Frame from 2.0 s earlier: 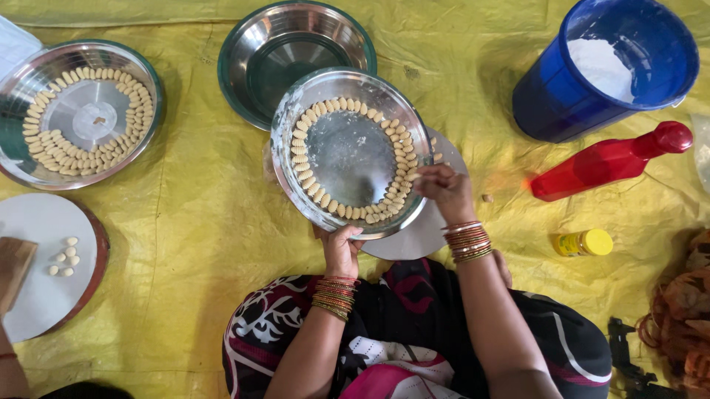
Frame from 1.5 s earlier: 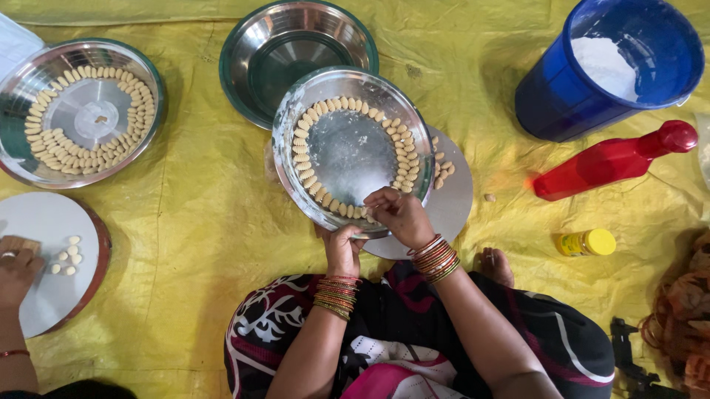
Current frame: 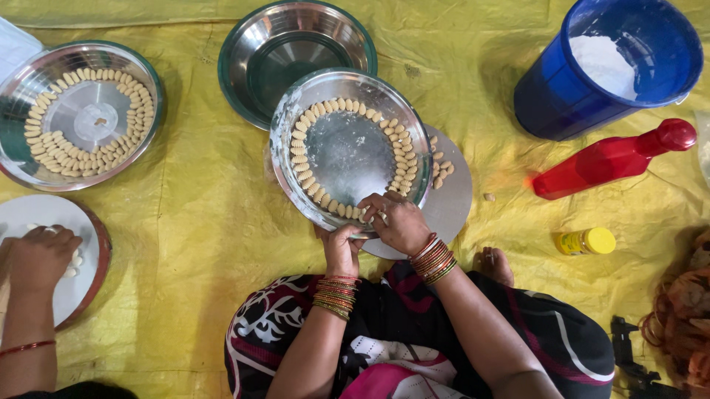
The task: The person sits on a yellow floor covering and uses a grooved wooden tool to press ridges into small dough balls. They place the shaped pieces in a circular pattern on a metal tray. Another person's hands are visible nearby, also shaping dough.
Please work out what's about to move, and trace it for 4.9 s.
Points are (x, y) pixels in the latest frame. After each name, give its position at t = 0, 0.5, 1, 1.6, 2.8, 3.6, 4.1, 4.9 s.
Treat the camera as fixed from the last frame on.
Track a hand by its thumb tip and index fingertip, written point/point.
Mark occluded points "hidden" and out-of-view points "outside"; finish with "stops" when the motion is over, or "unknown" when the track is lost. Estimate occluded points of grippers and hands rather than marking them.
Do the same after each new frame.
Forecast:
ridged dough piece: hidden hidden hidden (426, 171) (362, 217) (367, 212) hidden hidden
left hand: (355, 225)/(341, 209) (355, 227)/(324, 208) (354, 228)/(320, 209) (354, 230)/(321, 207) (357, 228)/(345, 212) (354, 229)/(341, 211) (356, 226)/(337, 209) (355, 229)/(333, 210)
right hand: (376, 218)/(361, 205) (424, 183)/(415, 172) (440, 183)/(445, 180) (429, 181)/(424, 165) (362, 218)/(365, 211) (373, 211)/(367, 204) (389, 202)/(380, 196) (446, 181)/(447, 175)

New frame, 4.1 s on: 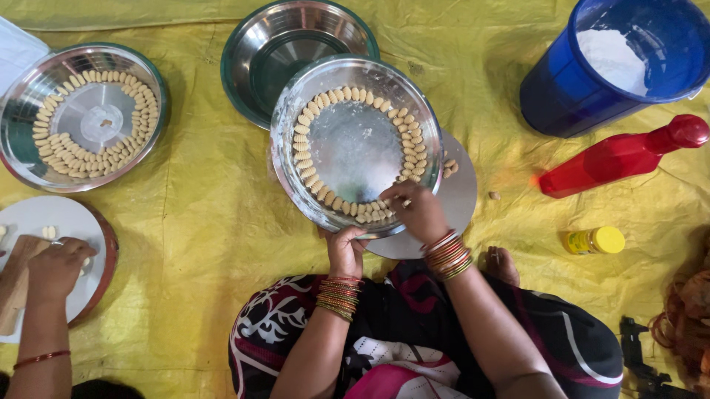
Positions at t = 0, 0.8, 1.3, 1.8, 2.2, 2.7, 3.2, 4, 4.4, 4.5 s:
ridged dough piece: hidden (448, 165) (422, 170) (360, 215) (359, 216) hidden hidden hidden hidden hidden
ridged dough piece: hidden hidden hidden hidden hidden hidden hidden (460, 164) (393, 185) (379, 196)
left hand: (359, 226)/(340, 208) (358, 228)/(337, 209) (361, 229)/(345, 210) (365, 230)/(365, 222) (366, 230)/(364, 223) (365, 230)/(362, 221) (363, 228)/(352, 210) (364, 228)/(347, 208) (366, 230)/(363, 223) (365, 231)/(363, 224)
right hand: (392, 201)/(383, 195) (451, 180)/(452, 173) (431, 169)/(428, 161) (365, 220)/(357, 206) (364, 218)/(356, 207) (367, 218)/(354, 207) (473, 167)/(468, 155) (460, 169)/(460, 159) (397, 191)/(391, 180) (383, 198)/(376, 189)

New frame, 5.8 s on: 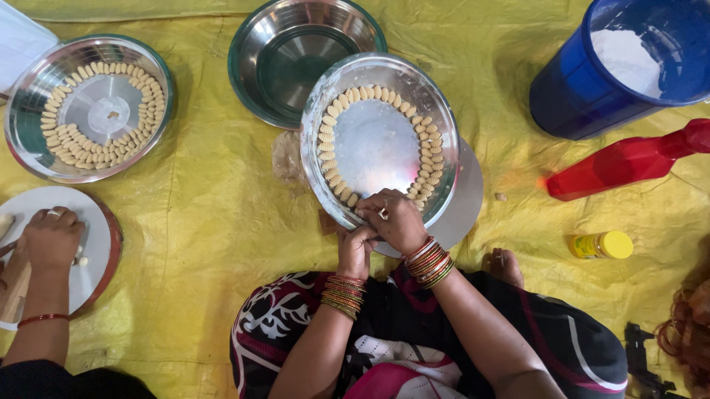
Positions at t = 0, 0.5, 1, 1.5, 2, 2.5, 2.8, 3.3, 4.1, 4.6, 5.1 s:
steel tray with ring of dough pieces: (379, 145) (379, 146) (375, 146) (359, 147) (370, 146) (383, 146) (385, 147) (383, 148) (369, 150) (355, 149) (362, 150)
ridged dough piece: hidden hidden hidden (452, 173) (425, 168) (362, 209) (360, 210) hidden hidden hidden hidden
left hand: (372, 228)/(368, 215) (372, 228)/(372, 218) (371, 228)/(358, 210) (362, 227)/(346, 208) (370, 228)/(357, 209) (377, 228)/(372, 218) (375, 232)/(365, 209) (373, 232)/(366, 208) (369, 229)/(359, 209) (359, 226)/(342, 205) (363, 229)/(346, 210)
right hand: (363, 214)/(363, 206) (362, 216)/(362, 208) (475, 157)/(469, 150) (460, 175)/(457, 167) (430, 170)/(429, 162) (365, 208)/(366, 199) (361, 211)/(361, 200) (368, 215)/(355, 207) (464, 173)/(459, 156) (455, 171)/(449, 158) (470, 161)/(471, 157)

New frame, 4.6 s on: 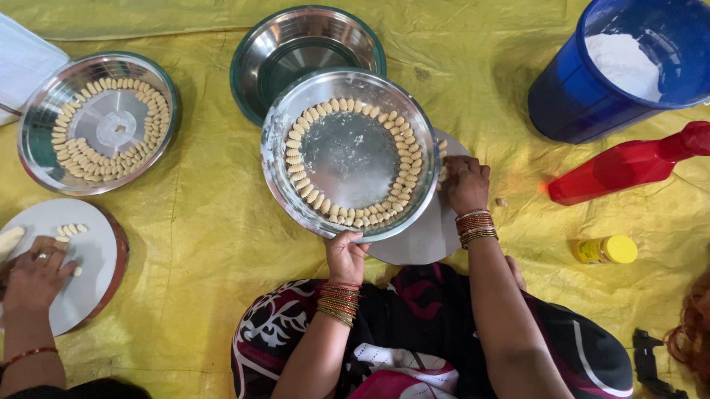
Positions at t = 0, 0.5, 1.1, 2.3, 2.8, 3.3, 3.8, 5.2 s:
steel tray with ring of dough pieces: (351, 155) (358, 156) (413, 174) (413, 168) (331, 146) (353, 149) (388, 156) (417, 172)
ridged dough piece: hidden hidden hidden hidden hidden hidden (486, 148) (487, 166)
left hand: (356, 232)/(339, 211) (360, 235)/(343, 216) (377, 242)/(374, 227) (381, 236)/(375, 226) (342, 231)/(323, 208) (352, 230)/(340, 213) (368, 235)/(356, 209) (381, 244)/(375, 222)
right hand: (453, 174)/(447, 161) (468, 165)/(469, 160) (486, 157)/(486, 149) (513, 148)/(514, 140) (457, 174)/(457, 164) (453, 172)/(455, 165) (491, 148)/(493, 144) (503, 149)/(507, 148)

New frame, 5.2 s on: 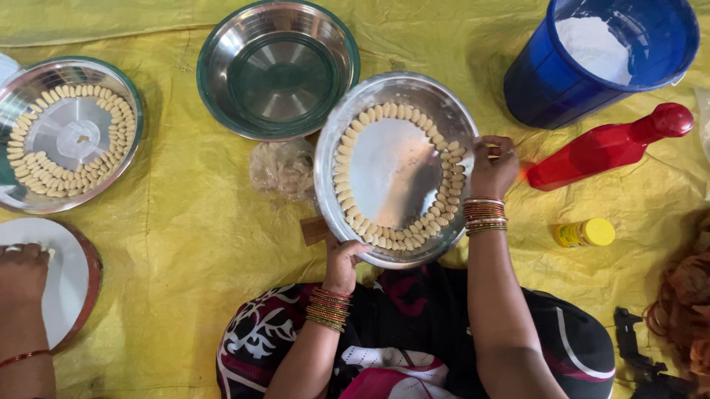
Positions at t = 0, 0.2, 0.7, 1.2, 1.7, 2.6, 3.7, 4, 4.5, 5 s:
steel tray with ring of dough pieces: (397, 170) (373, 161) (314, 151) (327, 151) (380, 166) (396, 174) (338, 154) (369, 161) (399, 176) (403, 177)
ridged dough piece: hidden hidden hidden (435, 170) (460, 146) (455, 149) hidden hidden hidden hidden
left hand: (364, 244)/(357, 222) (349, 240)/(340, 213) (324, 231)/(305, 210) (330, 230)/(316, 210) (347, 235)/(341, 210) (358, 239)/(353, 218) (330, 229)/(318, 208) (343, 231)/(338, 212) (356, 243)/(353, 215) (358, 245)/(356, 217)
right hand: (480, 143)/(485, 142) (483, 146)/(488, 142) (434, 173)/(434, 165) (437, 170)/(440, 166) (464, 144)/(464, 139) (463, 149)/(466, 143) (458, 163)/(459, 154) (466, 145)/(464, 138) stops

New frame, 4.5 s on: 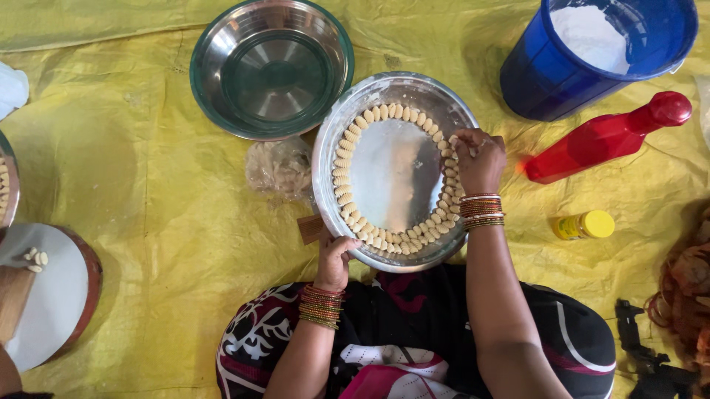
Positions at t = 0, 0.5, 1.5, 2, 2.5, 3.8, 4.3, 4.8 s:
steel tray with ring of dough pieces: (396, 172) (400, 173) (305, 151) (344, 156) (400, 178) (401, 179) (395, 175) (325, 151)
left hand: (354, 241)/(351, 213) (356, 243)/(354, 215) (314, 229)/(295, 210) (336, 231)/(319, 201) (358, 244)/(358, 214) (359, 244)/(357, 210) (355, 242)/(352, 211) (323, 230)/(308, 208)
right hand: (458, 142)/(459, 135) (460, 143)/(463, 135) (424, 171)/(427, 163) (460, 149)/(457, 139) (458, 145)/(462, 139) (452, 148)/(455, 146) (480, 137)/(480, 135) (452, 158)/(453, 149)

